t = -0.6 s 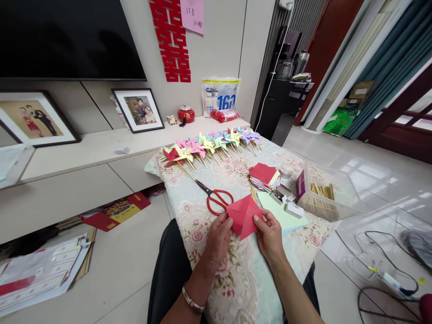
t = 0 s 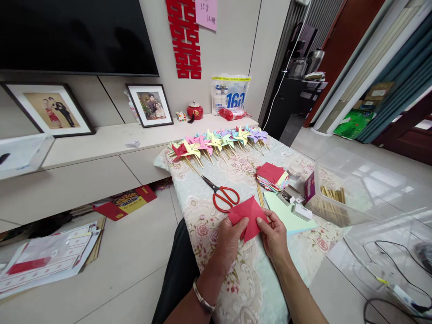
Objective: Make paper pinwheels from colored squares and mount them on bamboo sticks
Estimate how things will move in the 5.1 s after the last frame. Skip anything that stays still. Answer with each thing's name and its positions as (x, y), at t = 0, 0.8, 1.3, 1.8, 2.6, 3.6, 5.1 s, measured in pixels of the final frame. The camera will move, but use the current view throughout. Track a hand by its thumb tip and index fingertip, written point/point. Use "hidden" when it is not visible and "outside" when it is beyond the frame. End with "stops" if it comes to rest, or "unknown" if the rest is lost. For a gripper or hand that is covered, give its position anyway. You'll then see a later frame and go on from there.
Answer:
red paper square with diagonal cuts: (249, 218) (252, 211) (257, 206) (249, 203) (251, 206) (257, 203) (250, 203)
left hand: (249, 217)/(249, 217) (241, 212)/(245, 212) (266, 220)/(263, 213) (251, 201)/(250, 203) (254, 203)/(250, 208) (253, 201)/(248, 206) (247, 201)/(251, 201)
right hand: (257, 218)/(259, 210) (262, 214)/(264, 210) (266, 212)/(268, 211) (266, 212)/(266, 208) (260, 215)/(262, 208) (265, 214)/(266, 209) (260, 220)/(252, 214)

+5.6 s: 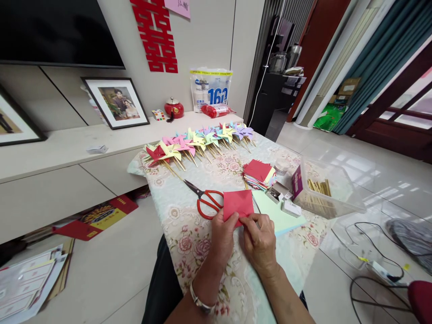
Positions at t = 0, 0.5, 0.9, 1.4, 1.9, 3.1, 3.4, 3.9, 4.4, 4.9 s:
red paper square with diagonal cuts: (238, 206) (235, 207) (237, 209) (239, 210) (242, 211) (246, 211) (244, 211) (240, 233) (235, 236) (232, 235)
left hand: (241, 212)/(238, 209) (236, 211)/(233, 205) (237, 212)/(235, 207) (238, 214)/(237, 208) (241, 217)/(239, 211) (245, 220)/(244, 217) (244, 218)/(241, 211) (234, 235)/(238, 221) (229, 238)/(235, 227) (227, 238)/(232, 227)
right hand: (250, 223)/(240, 219) (249, 221)/(244, 218) (250, 220)/(247, 214) (248, 222)/(245, 215) (249, 221)/(247, 225) (251, 221)/(250, 228) (254, 219)/(253, 219) (251, 219)/(248, 201) (236, 232)/(238, 203) (228, 236)/(231, 202)

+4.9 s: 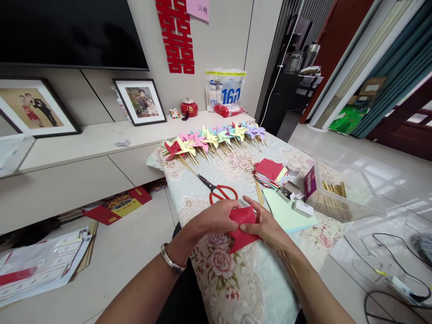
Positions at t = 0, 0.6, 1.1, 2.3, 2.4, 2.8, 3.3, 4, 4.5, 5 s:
red paper square with diagonal cuts: (243, 227) (247, 182) (244, 185) (231, 184) (230, 184) (233, 183) (238, 184) (239, 185) (240, 185) (242, 192)
left hand: (238, 228)/(243, 220) (243, 180)/(240, 185) (244, 185)/(242, 182) (234, 182)/(233, 184) (234, 183)/(234, 184) (238, 185)/(238, 186) unknown
right hand: (240, 227)/(242, 197) (246, 179)/(256, 167) (244, 183)/(253, 169) (241, 192)/(236, 193) (239, 193)/(236, 194) (240, 192)/(241, 197) (240, 193)/(243, 198) (240, 192)/(245, 198) (240, 192)/(245, 198) (254, 180)/(254, 175)

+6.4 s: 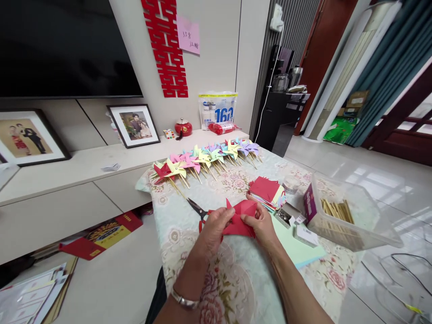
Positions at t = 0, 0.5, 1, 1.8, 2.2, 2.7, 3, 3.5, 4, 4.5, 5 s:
red paper square with diagonal cuts: (241, 219) (240, 219) (224, 215) (224, 213) (227, 218) (227, 219) (227, 220) (227, 220) (227, 220) (227, 237) (228, 238)
left hand: (236, 209)/(236, 216) (240, 216)/(237, 214) (225, 211)/(223, 213) (226, 216)/(225, 216) (232, 219)/(230, 218) (231, 221)/(231, 217) (232, 222)/(230, 218) (232, 223)/(231, 222) (227, 219)/(225, 223) (229, 235)/(229, 232) (230, 238)/(230, 236)
right hand: (242, 215)/(245, 195) (239, 215)/(243, 197) (239, 213)/(242, 201) (228, 226)/(229, 229) (228, 226)/(234, 230) (230, 227)/(235, 231) (231, 228)/(236, 231) (230, 228)/(236, 231) (241, 212)/(243, 220) (228, 230)/(226, 209) (231, 236)/(228, 208)

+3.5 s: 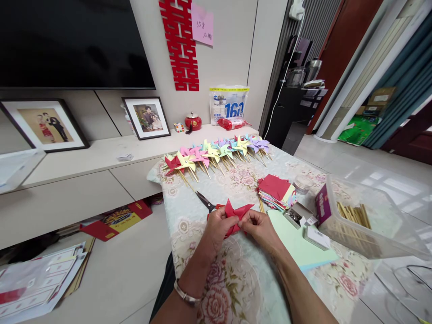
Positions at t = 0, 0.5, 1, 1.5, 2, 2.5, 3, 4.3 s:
red paper square with diagonal cuts: (236, 215) (236, 215) (236, 232) (237, 233) (243, 220) (242, 220) (229, 212) (233, 213)
left hand: (241, 219)/(240, 218) (236, 215)/(233, 218) (238, 230)/(238, 227) (239, 233)/(238, 231) (248, 216)/(247, 215) (247, 216)/(246, 215) (230, 209)/(228, 211) (241, 214)/(239, 214)
right hand: (238, 223)/(244, 227) (251, 208)/(252, 217) (238, 225)/(235, 204) (240, 231)/(237, 203) (247, 216)/(251, 195) (245, 216)/(248, 195) (242, 219)/(239, 208) (243, 219)/(242, 224)

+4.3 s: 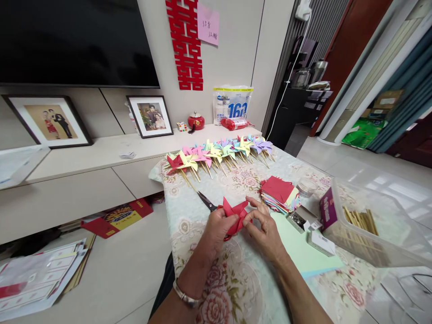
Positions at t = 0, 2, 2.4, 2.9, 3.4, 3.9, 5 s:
red paper square with diagonal cuts: (236, 215) (246, 210) (249, 216) (252, 216) (259, 205) (254, 206) (256, 211)
left hand: (243, 216)/(241, 216) (246, 211)/(245, 213) (251, 217)/(250, 222) (253, 215)/(250, 212) (261, 202)/(257, 201) (256, 203)/(254, 201) (257, 207)/(254, 205)
right hand: (245, 221)/(245, 226) (258, 205)/(255, 211) (262, 204)/(257, 212) (287, 201)/(279, 200) (279, 188)/(273, 191) (274, 196)/(269, 198) (264, 200)/(261, 206)

